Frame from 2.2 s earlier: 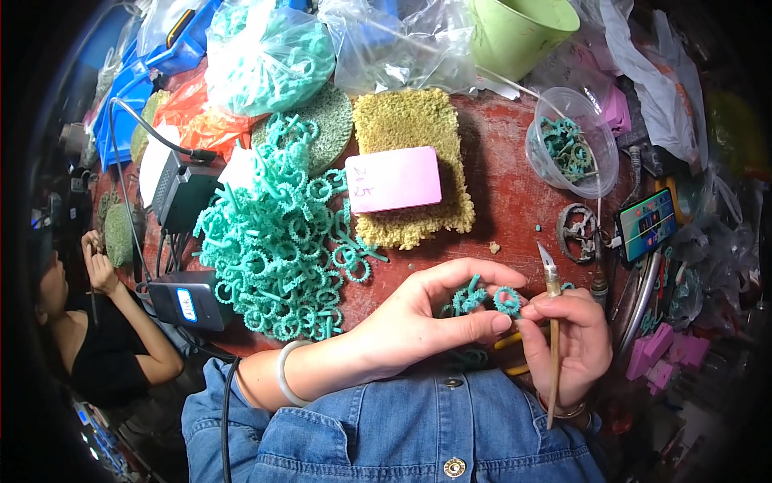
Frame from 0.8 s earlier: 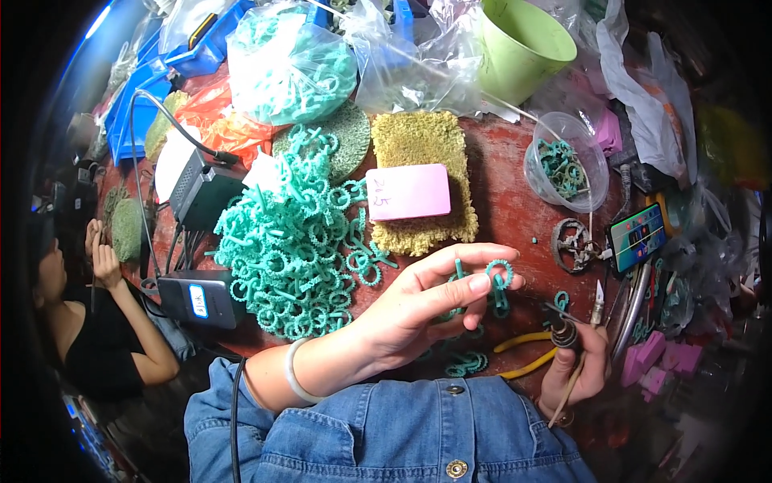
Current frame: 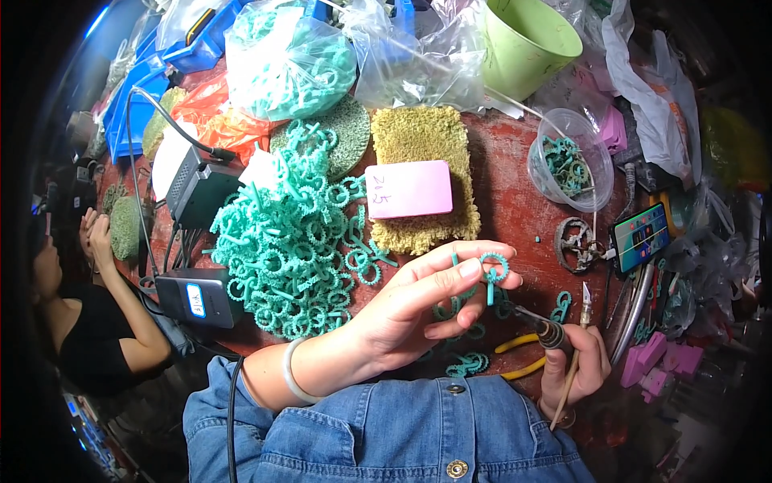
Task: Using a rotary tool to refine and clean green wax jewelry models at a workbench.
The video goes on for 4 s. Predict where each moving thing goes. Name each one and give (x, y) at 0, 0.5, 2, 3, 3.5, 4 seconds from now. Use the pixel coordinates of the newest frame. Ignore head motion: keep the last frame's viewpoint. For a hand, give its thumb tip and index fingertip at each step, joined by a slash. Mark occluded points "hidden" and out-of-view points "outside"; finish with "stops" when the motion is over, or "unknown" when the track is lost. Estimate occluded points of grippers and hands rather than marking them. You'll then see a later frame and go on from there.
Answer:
soldering iron style wax pen: (549, 332) (547, 331) (557, 323) (571, 330) stops
green wax ring model: (493, 270) (494, 271) (507, 293) stops
left hand: (474, 265)/(501, 248) (474, 266)/(502, 249) (493, 290)/(515, 271) (492, 285)/(513, 268) (487, 279)/(512, 271) (495, 301)/(511, 272)
right hand: (540, 350)/(562, 326) (540, 349)/(561, 326) (548, 335)/(571, 322) (562, 343)/(577, 327) stops

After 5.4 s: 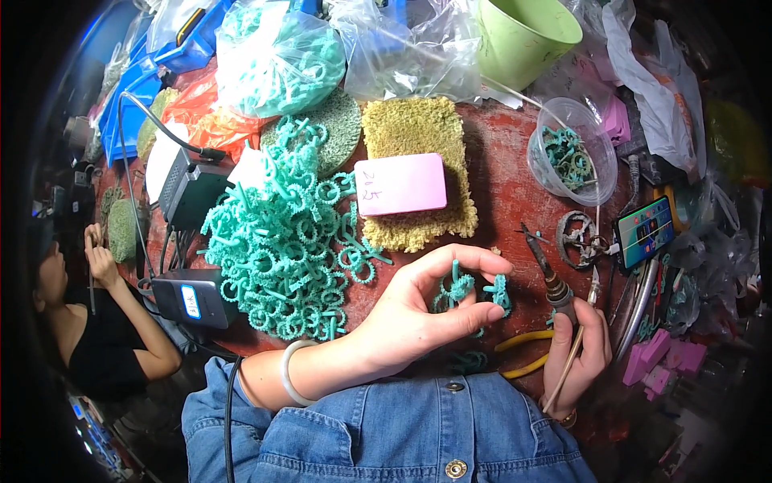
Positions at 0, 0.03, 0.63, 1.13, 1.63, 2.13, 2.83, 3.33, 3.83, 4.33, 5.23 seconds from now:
wooden-handled craft knife: (577, 342) (577, 342) (580, 340) (579, 340) (612, 341) (609, 330) (563, 349) (576, 330) (572, 324) (573, 328) (569, 345)
soldering iron style wax pen: (558, 293) (558, 293) (561, 293) (562, 291) (611, 289) (603, 284) stops
green wax ring model: (499, 293) (499, 293) (503, 290) (502, 288) (500, 290) (498, 288) (503, 295) (514, 313) (511, 311) (510, 312) (508, 301)
small bunch of green wax rings: (455, 291) (455, 291) (462, 289) (460, 288) (457, 294) (455, 295) (461, 293) (470, 305) (475, 308) (471, 308) (464, 297)
left hand: (493, 320)/(502, 273) (493, 320)/(502, 274) (495, 309)/(508, 265) (487, 302)/(505, 265) (478, 300)/(509, 265) (476, 300)/(510, 267) (486, 304)/(511, 276) (497, 317)/(522, 293) (503, 331)/(523, 297) (504, 334)/(520, 299) (497, 325)/(517, 278)
right hand: (554, 313)/(575, 300) (554, 313)/(574, 299) (557, 314)/(576, 301) (558, 313)/(577, 300) (607, 306)/(619, 299) (602, 300)/(614, 293) (509, 329)/(535, 312) (537, 323)/(546, 314) (539, 315)/(542, 308) (531, 323)/(541, 313) (520, 337)/(539, 318)

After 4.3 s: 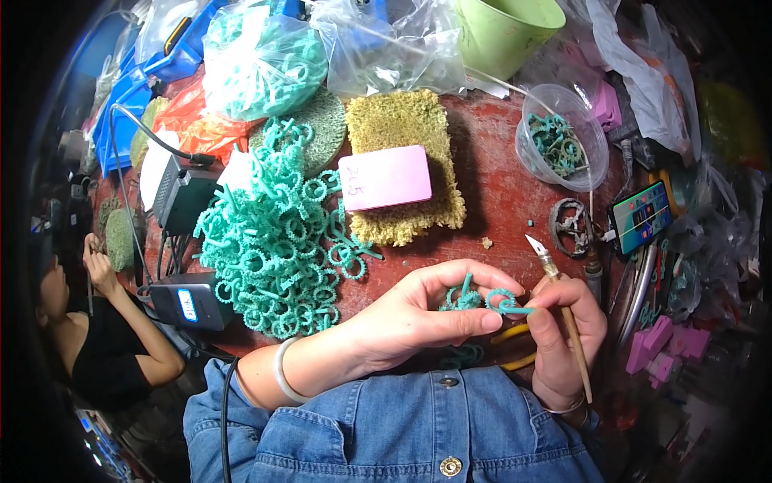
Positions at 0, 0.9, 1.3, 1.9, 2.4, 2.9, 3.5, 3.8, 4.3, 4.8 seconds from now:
wooden-handled craft knife: (568, 316) (564, 335) (561, 337) (573, 351) (571, 354) (569, 355) (584, 346) (587, 336) (591, 323) (538, 313)
green wax ring model: (502, 303) (499, 291) (499, 293) (503, 303) (503, 302) (503, 303) (502, 303) (498, 301) (489, 292) (488, 291)
small bunch of green wax rings: (462, 299) (454, 289) (455, 291) (458, 299) (458, 298) (459, 299) (461, 298) (460, 296) (455, 288) (447, 282)
left hand: (495, 325)/(512, 289) (488, 317)/(507, 268) (489, 316)/(508, 272) (494, 324)/(514, 282) (494, 324)/(515, 283) (495, 322)/(516, 285) (491, 318)/(514, 286) (486, 306)/(515, 285) (485, 314)/(502, 276) (483, 319)/(493, 274)
right hand: (524, 313)/(534, 302) (514, 328)/(532, 307) (548, 329)/(553, 298) (533, 334)/(538, 316) (532, 336)/(538, 318) (529, 337)/(538, 320) (546, 328)/(556, 308) unknown

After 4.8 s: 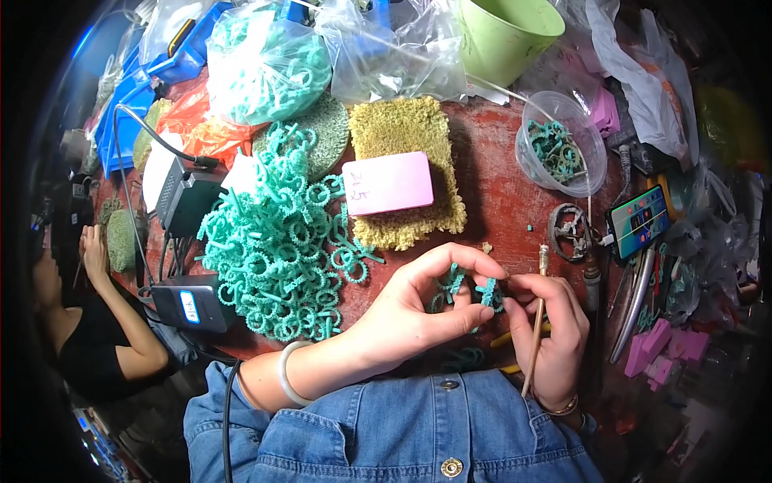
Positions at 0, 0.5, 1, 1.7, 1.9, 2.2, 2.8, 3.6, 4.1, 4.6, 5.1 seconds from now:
wooden-handled craft knife: (538, 316) (523, 316) (555, 320) (570, 334) (571, 335) (561, 328) (556, 327) (563, 324) (565, 327) (560, 331) (584, 329)
green wax ring model: hidden hidden (517, 296) (505, 313) (500, 306) (501, 318) (502, 332) (504, 319) (509, 307) (500, 295) (499, 297)
small bunch of green wax rings: (449, 286) (448, 284) (451, 286) (458, 302) (454, 317) (458, 324) (464, 332) (464, 327) (461, 318) (458, 295) (458, 296)
left hand: (485, 322)/(495, 278) (484, 317)/(492, 276) (482, 310)/(490, 272) (489, 314)/(511, 299) (484, 300)/(510, 291) (481, 302)/(509, 310) (485, 313)/(514, 319) (481, 301)/(511, 309) (485, 294)/(512, 298) (489, 317)/(501, 276) (487, 319)/(501, 275)
right hand: (507, 305)/(523, 280) (501, 317)/(511, 285) (510, 313)/(538, 282) (517, 328)/(553, 298) (523, 327)/(553, 295) (527, 319)/(538, 289) (517, 326)/(524, 305) (523, 317)/(531, 305) (520, 317)/(534, 302) (515, 318)/(530, 304) (543, 329)/(555, 302)

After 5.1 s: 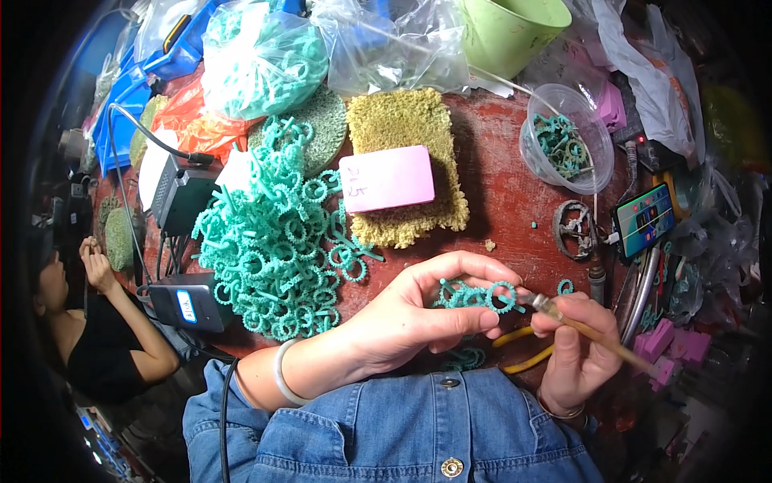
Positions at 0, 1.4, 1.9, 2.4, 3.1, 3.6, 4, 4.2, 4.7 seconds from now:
wooden-handled craft knife: (589, 332) (515, 324) (562, 325) (555, 326) (595, 328) (613, 336) (576, 350) (574, 350) (582, 347)
soldering iron style wax pen: (596, 275) (596, 275) (596, 275) (596, 275) (596, 275) (612, 302) (555, 324) (551, 321) (561, 317)
green wax ring model: (502, 297) (499, 296) (489, 291) (484, 304) (479, 284) (462, 257) (457, 249) (457, 249) (470, 274)
green wax ring model: hidden hidden (521, 308) (511, 316) (504, 295) (486, 262) (478, 253) (478, 253) (498, 283)
small bunch of green wax rings: (460, 296) (453, 297) (457, 302) (455, 306) (452, 291) (439, 295) (443, 288) (443, 288) (449, 284)
left hand: (489, 320)/(504, 275) (477, 307)/(511, 279) (493, 336)/(510, 284) (495, 335)/(511, 298) (488, 312)/(503, 274) (466, 267)/(487, 239) (455, 252)/(481, 231) (455, 252)/(481, 231) (478, 295)/(500, 259)
right hand: (546, 330)/(560, 303) (495, 319)/(498, 283) (514, 323)/(544, 301) (510, 331)/(534, 302) (563, 302)/(579, 292) (594, 314)/(612, 300) (544, 335)/(562, 310) (542, 334)/(559, 309) (552, 327)/(572, 307)

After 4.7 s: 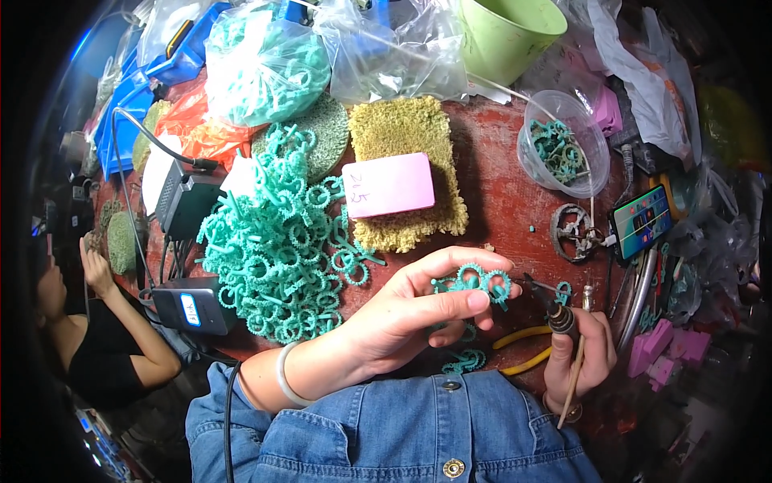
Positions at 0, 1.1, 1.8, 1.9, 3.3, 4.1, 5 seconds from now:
wooden-handled craft knife: (580, 348) (578, 348) (596, 347) (600, 343) (555, 342) (566, 345) (572, 338)
soldering iron style wax pen: (560, 319) (557, 318) (584, 311) (593, 305) (595, 279) stops
green wax ring model: (497, 286) (498, 289) (497, 287) (496, 286) (502, 295) (520, 299) (514, 307)
small bunch of green wax rings: (449, 287) (450, 289) (448, 288) (447, 287) (451, 292) (459, 296) (455, 318)
left hand: (478, 298)/(499, 262) (485, 299)/(501, 262) (479, 304)/(498, 264) (479, 304)/(498, 264) (482, 303)/(504, 269) (487, 320)/(505, 263) (484, 287)/(509, 290)
right hand: (551, 329)/(570, 309) (548, 330)/(568, 310) (577, 319)/(595, 306) (586, 314)/(603, 305) (508, 321)/(531, 309) (519, 320)/(542, 312) (532, 323)/(540, 316)

